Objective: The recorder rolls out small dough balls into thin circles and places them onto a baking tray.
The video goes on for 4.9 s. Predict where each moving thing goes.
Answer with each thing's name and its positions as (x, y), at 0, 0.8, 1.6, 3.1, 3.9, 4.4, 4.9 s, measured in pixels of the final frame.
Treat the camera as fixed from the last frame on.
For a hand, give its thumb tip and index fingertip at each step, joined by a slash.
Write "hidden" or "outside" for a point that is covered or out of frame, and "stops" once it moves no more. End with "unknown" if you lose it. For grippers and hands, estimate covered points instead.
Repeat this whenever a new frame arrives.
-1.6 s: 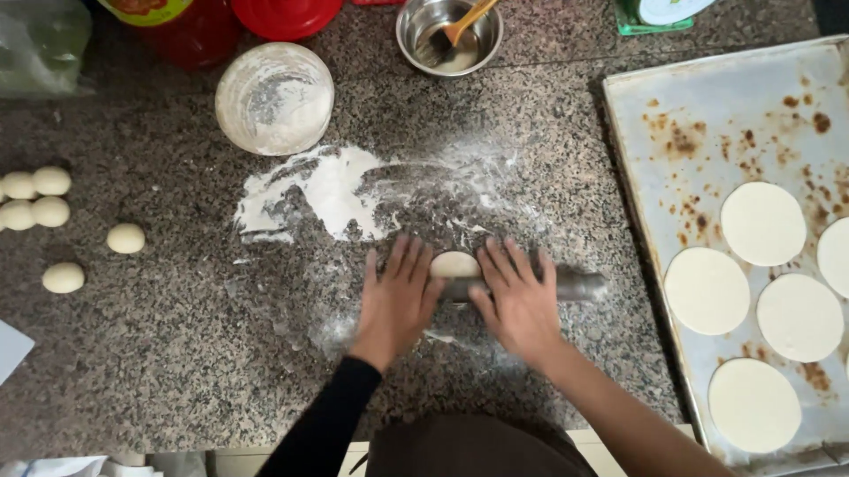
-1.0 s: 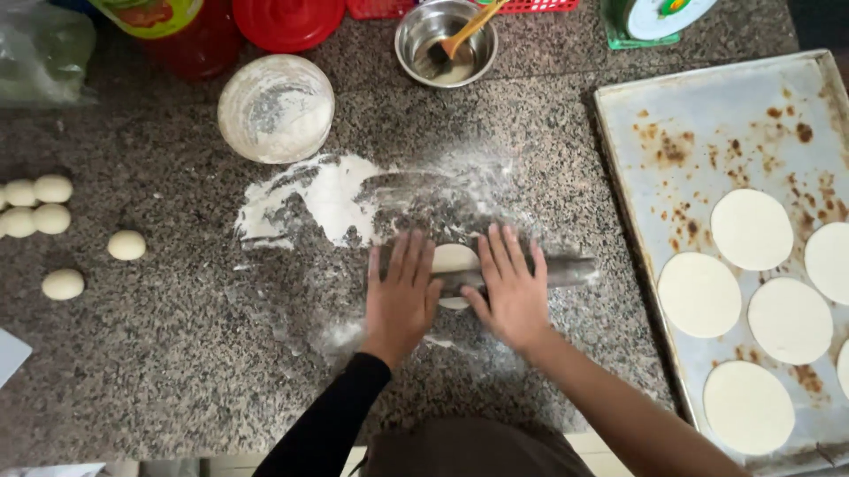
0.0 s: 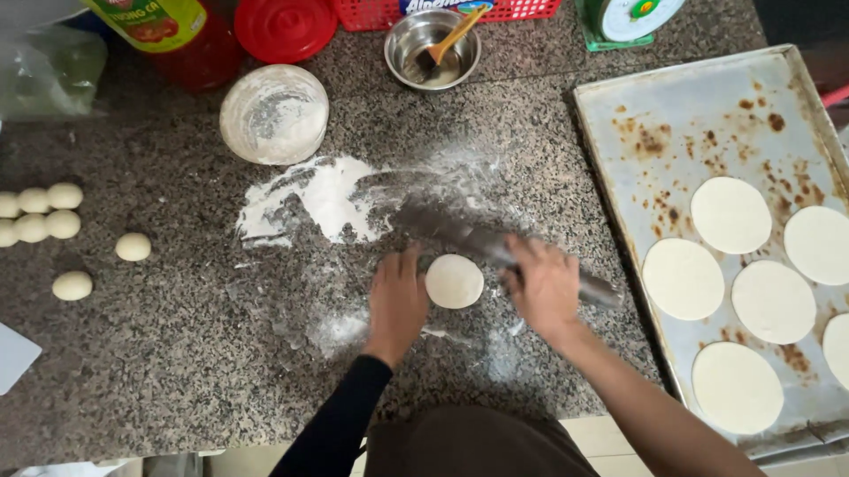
dark rolling pin: (508, 252) (475, 247) (538, 246) (478, 276) (540, 233) (478, 279) (473, 241)
flat round dough piece: (454, 281) (454, 281) (457, 272) (455, 254) (471, 267) (454, 253) (454, 253)
left hand: (429, 279)/(422, 258) (424, 203)/(410, 168) (456, 257)/(450, 228) (434, 295)/(425, 256) (464, 258)/(461, 253) (425, 282)/(411, 248) (420, 206)/(404, 176)
right hand: (508, 268)/(511, 238) (462, 210)/(487, 167) (527, 264)/(542, 224) (465, 295)/(481, 245) (528, 251)/(544, 215) (470, 282)/(472, 246) (462, 207)/(485, 165)

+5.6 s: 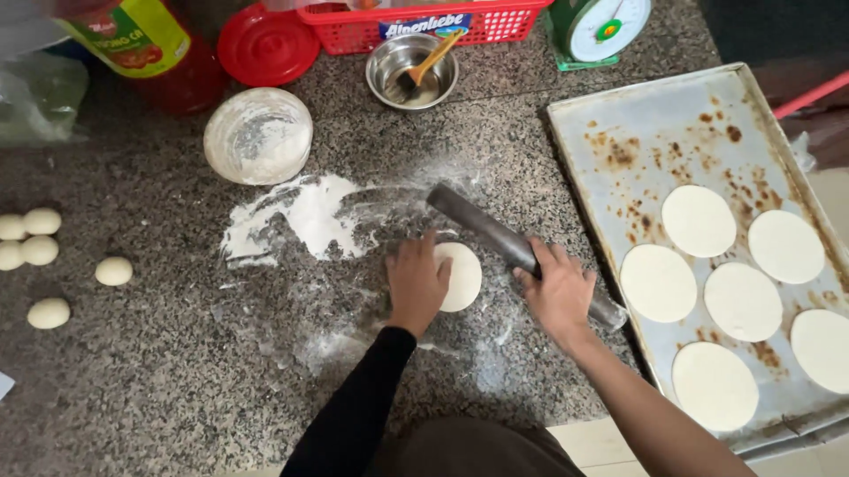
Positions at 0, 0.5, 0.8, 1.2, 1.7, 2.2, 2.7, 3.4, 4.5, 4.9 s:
dark rolling pin: (525, 254) (510, 256) (477, 294) (466, 242) (483, 309) (528, 255) (479, 308) (469, 266) (519, 247) (474, 298)
left hand: (449, 261)/(434, 235) (423, 284)/(419, 261) (426, 287)/(412, 258) (414, 188)/(398, 160) (431, 329)/(432, 291) (462, 273)/(447, 261) (427, 315)/(418, 281) (425, 247)/(410, 215) (435, 281)/(433, 278) (424, 303)/(412, 270)
right hand: (518, 274)/(535, 238) (509, 276)/(513, 242) (472, 295)/(472, 259) (461, 191)/(482, 155) (491, 323)/(482, 287) (518, 273)/(537, 238) (480, 320)/(475, 288) (459, 250)/(479, 206) (511, 265)/(525, 232) (468, 303)/(470, 269)

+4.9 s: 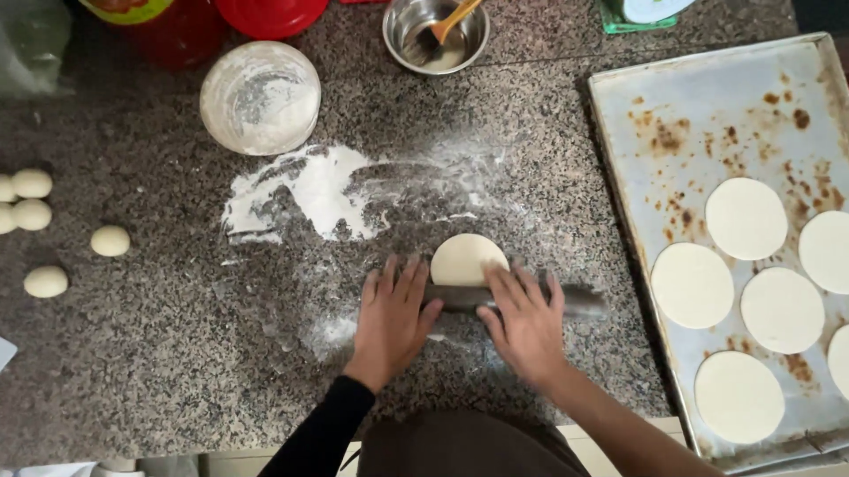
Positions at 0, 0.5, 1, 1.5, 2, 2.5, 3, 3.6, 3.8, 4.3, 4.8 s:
dark rolling pin: (491, 299) (485, 250) (510, 304) (565, 251) (498, 304) (482, 253) (511, 298) (568, 248) (543, 248) (479, 280) (479, 281)
flat round dough piece: (470, 268) (470, 268) (470, 268) (486, 289) (474, 265) (474, 265) (474, 265) (502, 286) (467, 270) stops
left hand: (437, 303)/(424, 264) (431, 207)/(413, 169) (434, 309)/(432, 271) (502, 284)/(495, 276) (442, 310)/(433, 274) (432, 195)/(413, 158) (439, 318)/(443, 280) (505, 286)/(498, 283) (437, 288)/(425, 263) (443, 242)/(422, 200) (443, 280)/(434, 238)
right hand: (484, 305)/(487, 268) (478, 214)/(504, 169) (512, 321)/(503, 287) (547, 268)/(572, 230) (497, 318)/(493, 285) (480, 202)/(505, 159) (515, 321)/(500, 282) (555, 266)/(579, 228) (537, 270)/(557, 235) (481, 251)/(494, 213) (481, 269)/(493, 225)

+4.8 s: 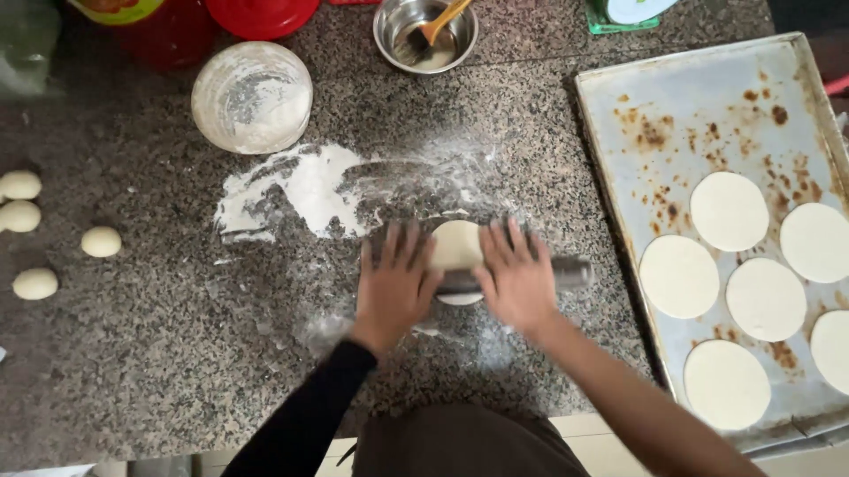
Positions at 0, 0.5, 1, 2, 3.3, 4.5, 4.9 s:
dark rolling pin: (475, 278) (482, 300) (549, 252) (469, 264) (543, 260) (467, 250) (484, 309)
flat round dough piece: (459, 261) (459, 261) (466, 276) (457, 263) (464, 274) (460, 261) (460, 261)
left hand: (440, 278)/(430, 237) (436, 335)/(436, 293) (465, 249)/(446, 218) (429, 227)/(409, 190) (458, 263)/(440, 229) (417, 189)/(392, 154) (430, 329)/(435, 288)
right hand: (477, 266)/(488, 223) (487, 318)/(481, 275) (535, 270)/(557, 232) (468, 224)/(483, 185) (531, 278)/(548, 240) (475, 197)/(492, 158) (492, 325)/(486, 281)

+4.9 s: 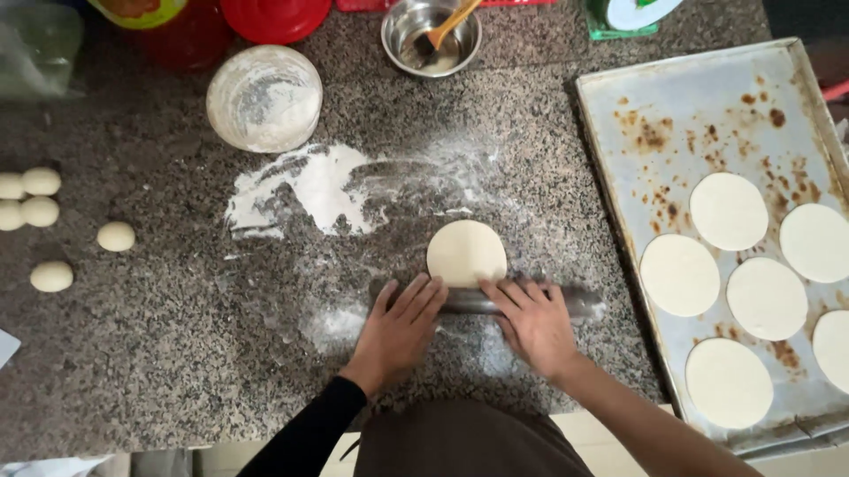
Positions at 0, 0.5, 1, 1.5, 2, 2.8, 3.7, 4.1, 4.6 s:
dark rolling pin: (487, 301) (544, 243) (504, 258) (473, 245) (478, 266) (535, 237) (480, 285) (471, 251) (471, 253)
left hand: (434, 321)/(438, 281) (461, 238)/(446, 221) (422, 269)/(410, 238) (431, 205)/(407, 168) (440, 238)/(425, 201) (457, 250)/(445, 214) (431, 295)/(415, 259) (429, 216)/(408, 178) (430, 223)/(409, 188)
right hand: (495, 317)/(488, 274) (532, 264)/(553, 228) (504, 271)/(509, 237) (470, 204)/(484, 165) (478, 232)/(490, 193) (525, 257)/(544, 219) (475, 302)/(476, 263) (471, 217)/(485, 174) (464, 218)/(479, 177)

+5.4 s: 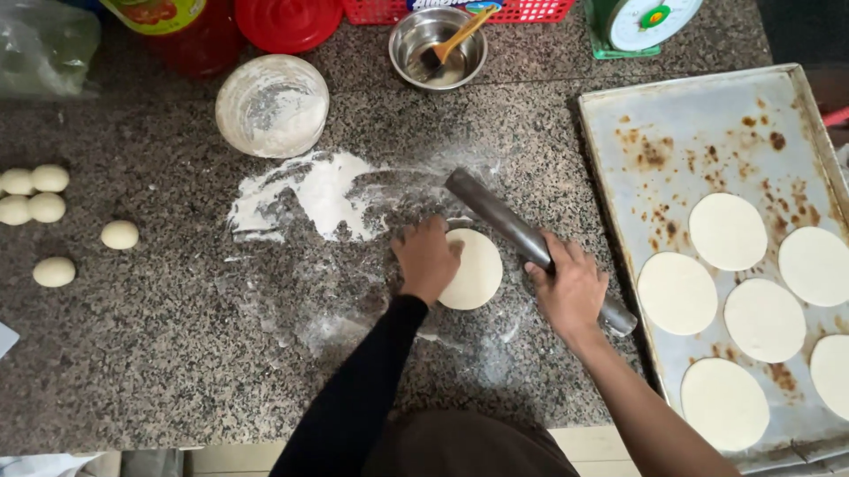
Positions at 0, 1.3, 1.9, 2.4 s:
dark rolling pin: (540, 250) (472, 283) (476, 288) (387, 239)
flat round dough piece: (464, 269) (451, 253) (451, 253) (451, 264)
left hand: (459, 239)/(443, 212) (429, 284)/(421, 247) (444, 311)/(442, 265) (361, 288)/(351, 256)
right hand: (529, 268)/(546, 231) (467, 272)/(477, 233) (481, 283)/(486, 243) (473, 256)/(482, 222)

